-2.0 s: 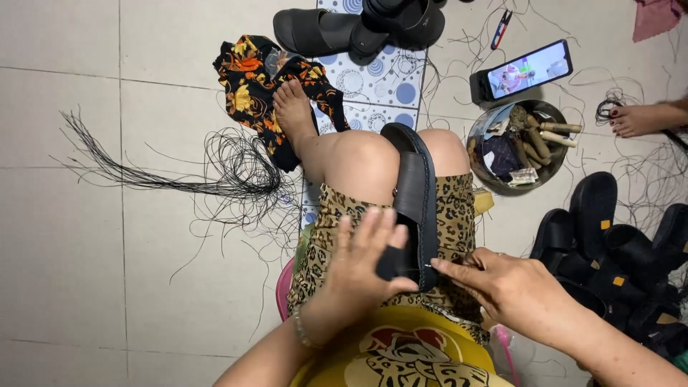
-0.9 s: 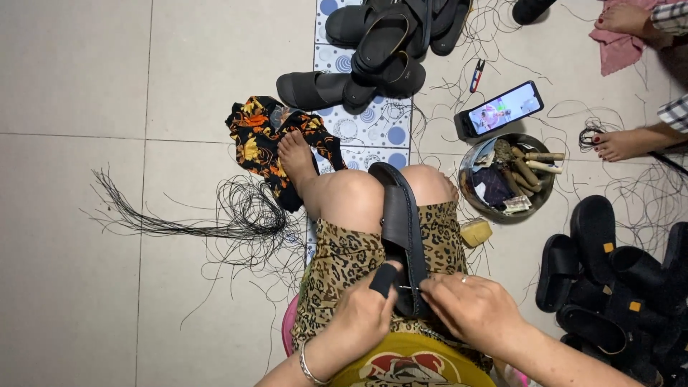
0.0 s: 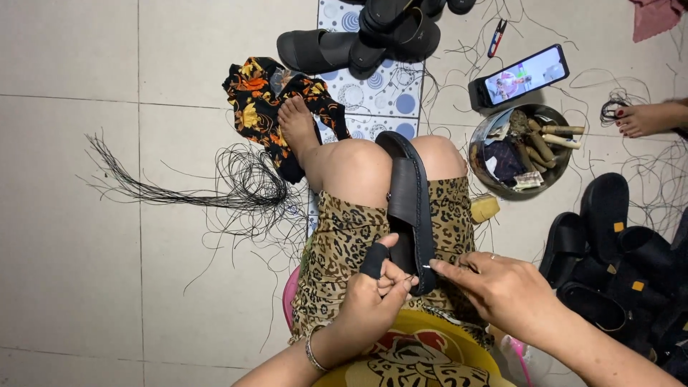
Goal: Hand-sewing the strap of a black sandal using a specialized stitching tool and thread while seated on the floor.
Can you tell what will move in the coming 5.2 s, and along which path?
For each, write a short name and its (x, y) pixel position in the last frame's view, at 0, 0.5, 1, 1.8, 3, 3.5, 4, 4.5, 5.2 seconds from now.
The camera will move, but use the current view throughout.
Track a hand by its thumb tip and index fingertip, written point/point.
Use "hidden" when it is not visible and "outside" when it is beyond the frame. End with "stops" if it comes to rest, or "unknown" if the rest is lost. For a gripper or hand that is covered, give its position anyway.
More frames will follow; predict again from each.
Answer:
stitching awl: (456, 269) (442, 277) (492, 266) (438, 279) (457, 274) (441, 275) (505, 283) (499, 274) hidden
black sewing thread strand: (411, 279) (409, 273) (449, 256) hidden (410, 282) (404, 271) (458, 274) (449, 270) (412, 281)
left hand: (410, 286)/(398, 241) (405, 280)/(385, 235) (395, 273)/(386, 222) (410, 276)/(388, 227) (410, 288)/(391, 228) (394, 272)/(386, 223) (400, 255)/(401, 221) (393, 250)/(391, 226) (411, 302)/(418, 272)
right hand: (469, 287)/(438, 264) (447, 296)/(436, 267) (517, 285)/(484, 252) (449, 280)/(442, 265) (470, 291)/(439, 266) (436, 279)/(440, 268) (529, 300)/(490, 263) (475, 281)/(467, 271) (429, 273)/(431, 282)

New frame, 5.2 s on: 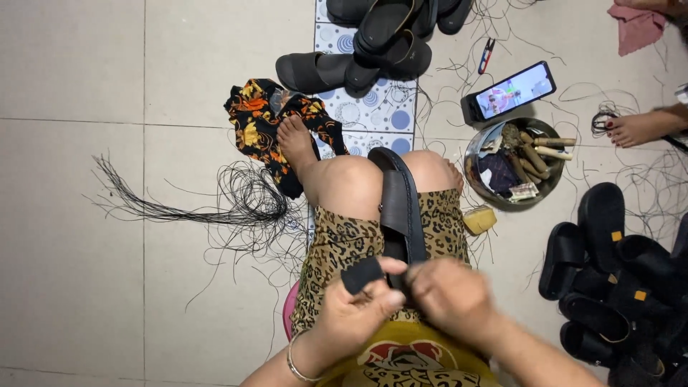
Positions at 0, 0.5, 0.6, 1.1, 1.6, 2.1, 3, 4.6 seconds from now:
stitching awl: hidden hidden hidden hidden (454, 272) (448, 274) (426, 269) hidden
black sewing thread strand: (400, 282) (369, 271) (302, 264) (425, 256) (284, 276) (313, 273) (393, 264) hidden
left hand: (397, 301)/(403, 272) (324, 281)/(345, 277) (268, 243)/(302, 239) (320, 240)/(330, 225) (183, 249)/(172, 252) (414, 295)/(393, 230) (389, 276)/(393, 276) (341, 311)/(337, 314)
right hand: (418, 275)/(421, 284) (506, 257)/(504, 211) (434, 294)/(424, 272) (462, 242)/(457, 264) (465, 285)/(437, 257) (460, 292)/(429, 269) (425, 272)/(427, 259) (652, 200)/(652, 194)

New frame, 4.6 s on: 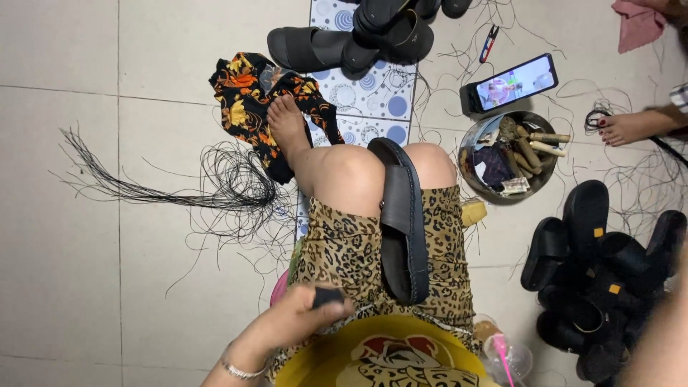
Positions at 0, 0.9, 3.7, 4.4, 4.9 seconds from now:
black slide sandal: (403, 218) (403, 215) (427, 187) (415, 215) (414, 220)
stitching awl: hidden (484, 272) hidden (479, 244) (463, 274)
black sewing thread strand: hidden hidden hidden (448, 258) (351, 255)
left hand: (346, 309)/(342, 312) (411, 304)/(415, 271) (412, 261)/(421, 225) (396, 266)/(398, 256) (286, 213)/(282, 206)
right hand: (665, 207)/(664, 199) (455, 273)/(449, 257) (449, 244)/(454, 239) (465, 256)/(460, 231) (469, 292)/(439, 266)

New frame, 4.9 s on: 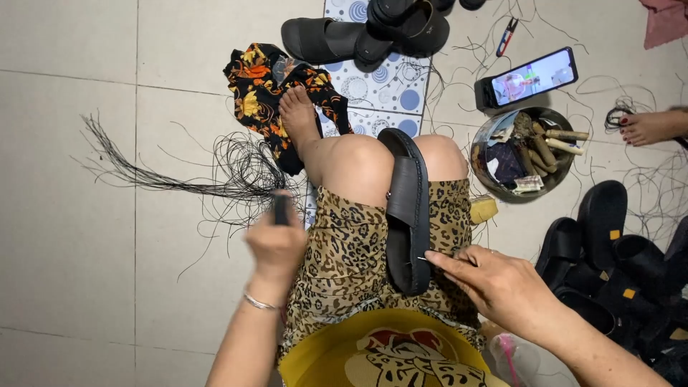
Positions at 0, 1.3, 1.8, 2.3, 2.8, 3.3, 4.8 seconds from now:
stitching awl: (454, 263) (435, 263) (478, 266) (438, 282) hidden hidden hidden
black sewing thread strand: (344, 242) (401, 257) (443, 261) (405, 273) (374, 260) (343, 248) hidden
left hand: (282, 198)/(278, 191) (398, 266)/(403, 253) (415, 264)/(401, 213) (391, 272)/(391, 237) (348, 300)/(321, 317) (247, 185)/(270, 209) (360, 260)/(357, 254)
right hand: (460, 282)/(430, 254) (430, 265)/(432, 245) (466, 272)/(454, 259) (431, 287)/(415, 267) (669, 193)/(659, 179) (476, 254)/(473, 286) (405, 250)/(430, 196)

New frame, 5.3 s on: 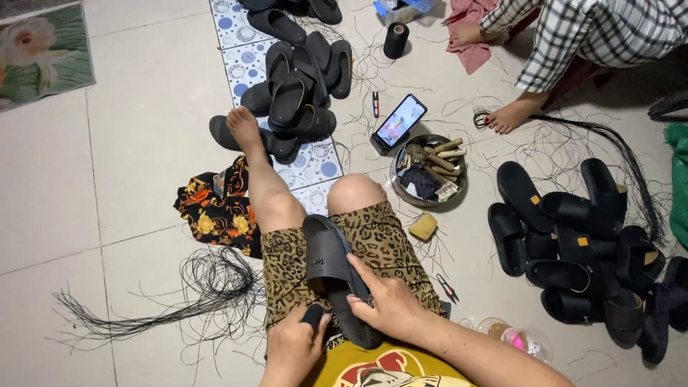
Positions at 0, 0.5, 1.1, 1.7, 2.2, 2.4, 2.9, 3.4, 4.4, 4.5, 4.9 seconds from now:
black slide sandal: (338, 277) (342, 273) (352, 293) (348, 297) (349, 298) (347, 298) (353, 302) (344, 292) (339, 305) stops
stitching awl: hidden hidden hidden (400, 328) (387, 328) (382, 327) (389, 332) (441, 315) hidden hidden hidden
black sewing thread strand: hidden hidden hidden hidden hidden hidden (360, 338) (397, 321) (331, 325) (324, 325) (295, 327)
left hand: (324, 317)/(312, 329) (313, 316)/(302, 326) (284, 341)/(278, 311) (379, 361)/(347, 293) (387, 354)/(352, 294) (373, 353)/(355, 323) (348, 338)/(355, 330) (348, 334)/(348, 331) outside outside (204, 293)/(221, 295)
right hand: (355, 300)/(353, 253) (361, 302)/(361, 254) (369, 330)/(365, 282) (416, 343)/(384, 332) (393, 353)/(390, 334) (375, 335)/(376, 327) (385, 337)/(379, 313) (441, 330)/(420, 320) (519, 220)/(517, 212) (507, 241)/(504, 230) (405, 341)/(404, 355)

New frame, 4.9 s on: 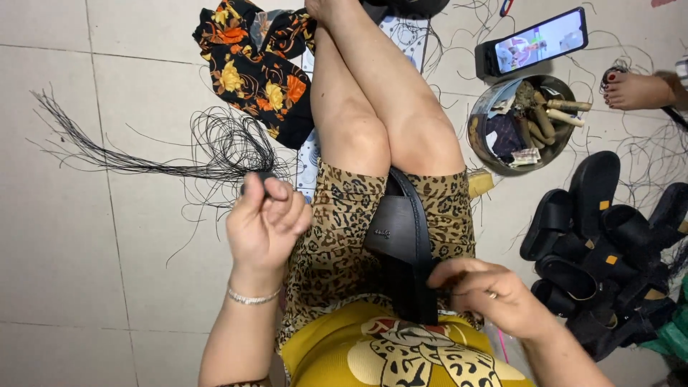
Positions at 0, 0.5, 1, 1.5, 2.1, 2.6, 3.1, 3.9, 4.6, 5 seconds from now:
stitching awl: hidden (500, 274) (460, 280) (454, 279) (446, 281) (514, 286) hidden hidden hidden (476, 275)
black sewing thread strand: (355, 253) hidden hidden hidden hidden (462, 281) (444, 292) (449, 279) (454, 266) (308, 260)
left hand: (249, 175)/(278, 193) (412, 322)/(426, 311) (366, 241)/(349, 214) (433, 299)/(421, 229) (409, 323)/(415, 313) (403, 282)/(407, 278) (395, 273)/(405, 261) (343, 304)/(345, 298) (323, 198)/(339, 229) (205, 225)/(200, 234)
right hand: (463, 301)/(458, 315) (465, 286)/(452, 257) (472, 296)/(442, 276) (474, 301)/(456, 275) (444, 287)/(442, 271) (520, 294)/(492, 262) (458, 306)/(477, 325) (661, 225)/(678, 205) (494, 240)/(489, 282) (493, 297)/(460, 267)

